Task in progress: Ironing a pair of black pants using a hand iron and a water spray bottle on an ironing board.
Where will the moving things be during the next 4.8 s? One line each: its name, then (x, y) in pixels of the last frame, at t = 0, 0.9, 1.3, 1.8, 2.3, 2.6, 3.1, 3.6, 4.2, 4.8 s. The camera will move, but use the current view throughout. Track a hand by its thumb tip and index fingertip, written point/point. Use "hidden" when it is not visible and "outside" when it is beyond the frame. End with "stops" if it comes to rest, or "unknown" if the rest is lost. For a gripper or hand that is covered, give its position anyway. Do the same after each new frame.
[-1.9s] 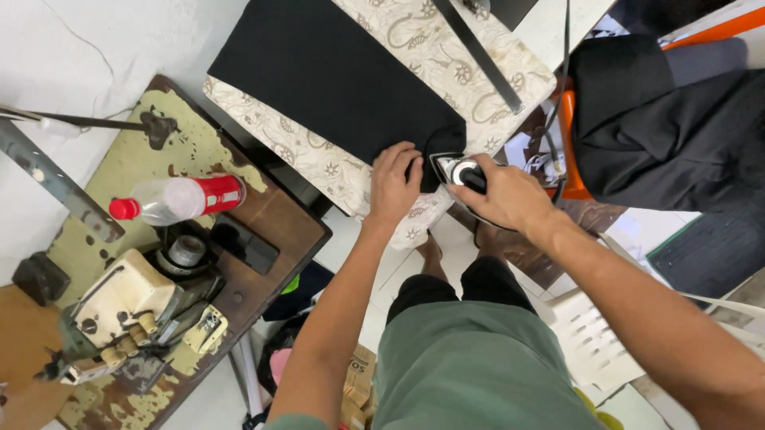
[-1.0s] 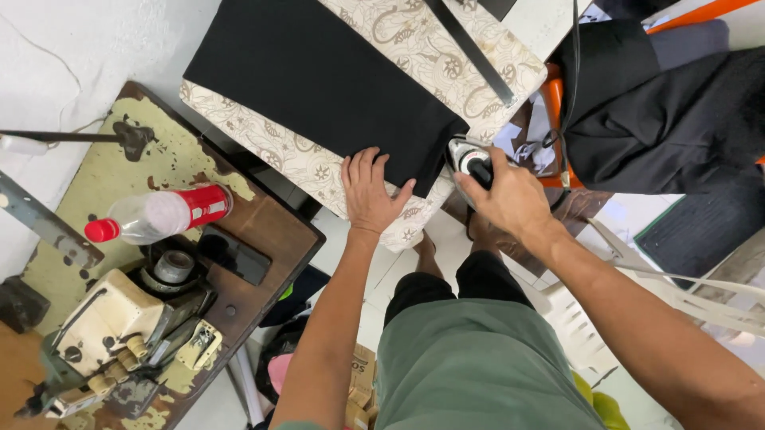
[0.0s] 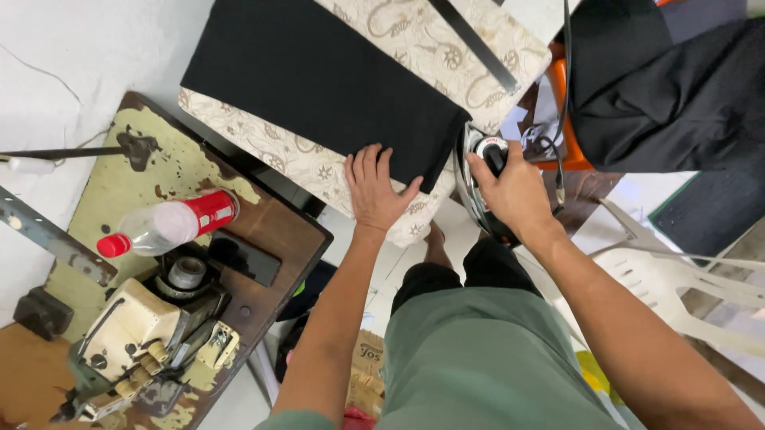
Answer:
chrome iron with black handle: (486, 179) (459, 126) (462, 128) (457, 120) (456, 121) (480, 146) (411, 176) (278, 130) (318, 66) (355, 63)
black pants: (323, 90) (314, 96) (341, 116) (363, 117) (364, 115) (362, 109) (328, 89) stops
left hand: (422, 177)/(390, 150) (428, 183)/(434, 155) (413, 177)/(422, 201) (429, 183)/(437, 198) (429, 184)/(437, 197) (431, 184)/(435, 192) (323, 134)/(339, 143) (204, 89)/(216, 109) (210, 94)/(222, 97) (209, 92)/(217, 104)
right hand: (470, 158)/(502, 153) (436, 127)/(462, 98) (438, 117)/(461, 89) (428, 114)/(459, 88) (422, 123)/(453, 88) (449, 141)/(471, 109) (389, 181)/(413, 149) (250, 128)/(281, 106) (289, 39)/(332, 32) (333, 50)/(364, 44)

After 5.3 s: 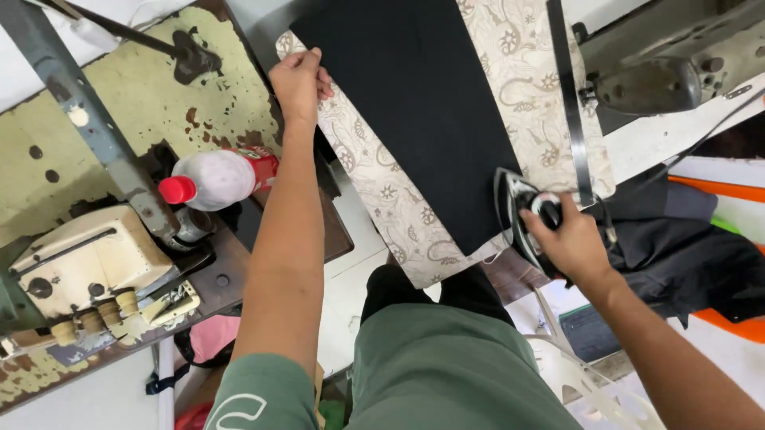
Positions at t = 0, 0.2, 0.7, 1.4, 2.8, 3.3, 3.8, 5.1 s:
chrome iron with black handle: (531, 217) (533, 205) (538, 210) (533, 203) (445, 211) (424, 162) (449, 65) (527, 208)
left hand: (318, 50)/(324, 64) (320, 52)/(325, 71) (423, 186)/(420, 198) (458, 244)/(455, 240) (325, 56)/(335, 83) (323, 53)/(332, 70) (325, 56)/(333, 67) (320, 53)/(327, 61)
right hand: (526, 214)/(549, 202) (527, 195)/(551, 193) (521, 200)/(551, 186) (513, 186)/(538, 170) (432, 206)/(458, 190) (411, 135)/(444, 137) (435, 14)/(461, 23) (523, 209)/(548, 191)

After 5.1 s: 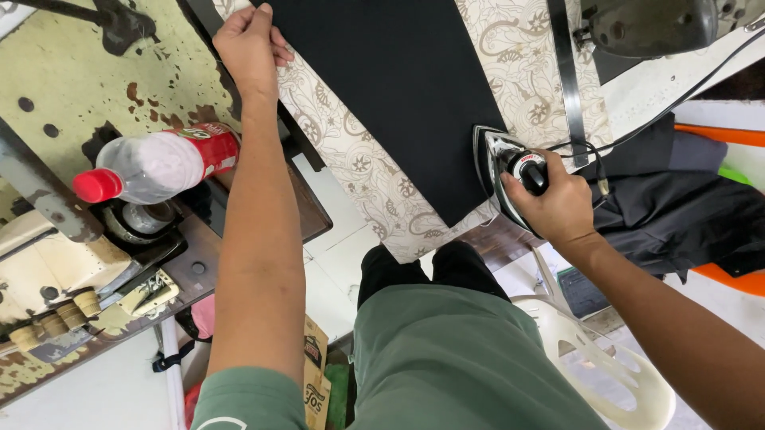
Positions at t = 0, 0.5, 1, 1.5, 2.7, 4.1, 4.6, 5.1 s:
chrome iron with black handle: (513, 176) (513, 169) (468, 212) (458, 201) (352, 110) (492, 93) (522, 166) (544, 197)
left hand: (266, 7)/(275, 17) (265, 6)/(275, 21) (266, 4)/(276, 28) (265, 3)/(275, 25) outside/(254, 18) outside/(261, 15) outside (487, 203)/(478, 183)
right hand: (507, 177)/(535, 154) (509, 167)/(537, 164) (454, 233)/(474, 200) (443, 222)/(466, 192) (328, 102)/(367, 84) (482, 64)/(511, 70) (517, 155)/(549, 138) (532, 198)/(560, 175)

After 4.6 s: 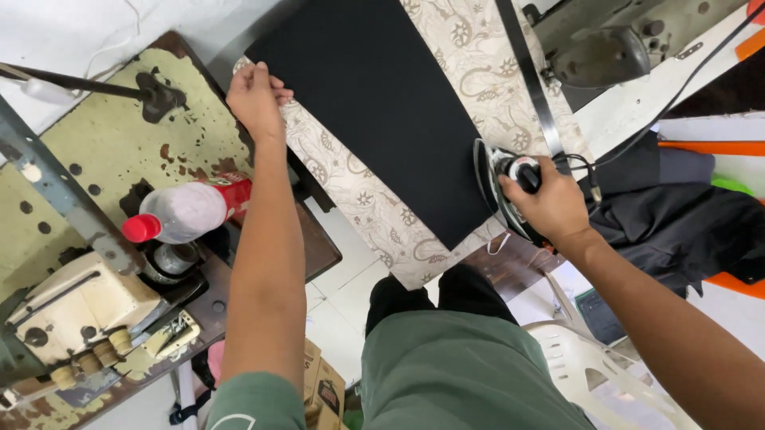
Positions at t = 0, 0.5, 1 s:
chrome iron with black handle: (512, 188) (535, 214) (714, 104)
black pants: (377, 107) (377, 107) (393, 95)
left hand: (261, 63)/(263, 65) (485, 225)/(474, 208) (468, 216)/(467, 217)
right hand: (504, 178)/(533, 161) (523, 215)/(548, 193) (707, 144)/(750, 117)

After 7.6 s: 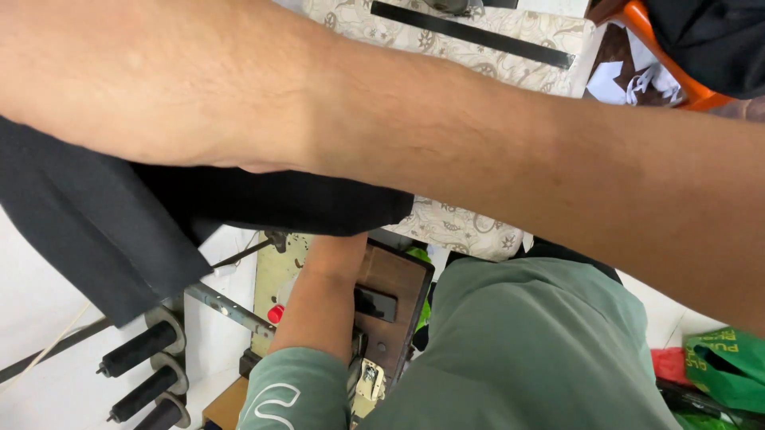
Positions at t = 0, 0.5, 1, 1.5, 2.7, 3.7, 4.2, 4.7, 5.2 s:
black pants: (155, 215) (492, 155) (480, 161) (402, 138) (354, 176) stops
plastic water bottle with red cap and label: (285, 301) (285, 301) (285, 301) (285, 301) (285, 301) (580, 203) (397, 102) (430, 108) (554, 202)
left hand: (418, 144)/(403, 138) (428, 143)/(410, 136) (422, 147)/(408, 148) (425, 149)/(412, 148) (380, 285)/(367, 297) (534, 224)/(517, 199) (443, 258)/(443, 247) (299, 186)/(311, 192) (306, 187)/(308, 201)

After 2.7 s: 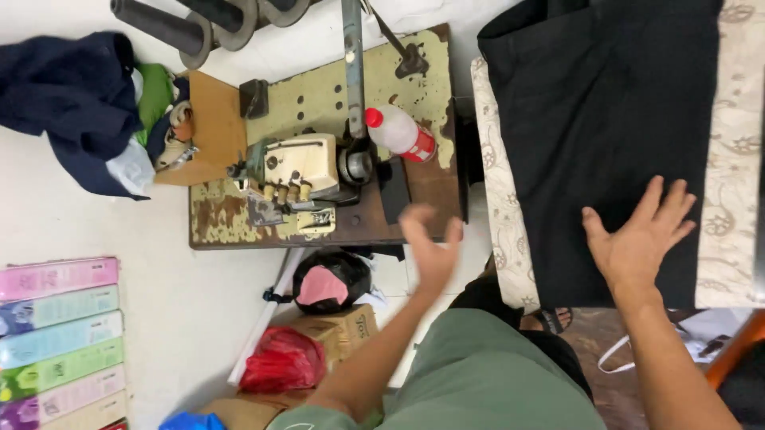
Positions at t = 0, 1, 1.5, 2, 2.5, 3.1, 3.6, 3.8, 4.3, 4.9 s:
plastic water bottle with red cap and label: (400, 133) (686, 404) (752, 193) (758, 235) (650, 370) (557, 210) (603, 383) (616, 413) (446, 211) (398, 175)
left hand: (453, 221)/(433, 212) (604, 351)/(612, 321) (498, 264)/(503, 257) (504, 74)/(493, 88) (494, 78)/(479, 89) (456, 98)/(440, 83) (503, 310)/(507, 298) (552, 385)/(549, 369) (472, 229)/(424, 196) (422, 200)/(380, 198)
right hand: (587, 211)/(660, 179) (651, 384)/(667, 388) (707, 194)/(743, 211) (713, 240)/outside (631, 385)/(679, 387) (539, 221)/(584, 213) (598, 397)/(630, 381) (596, 426)/(643, 402) outside outside

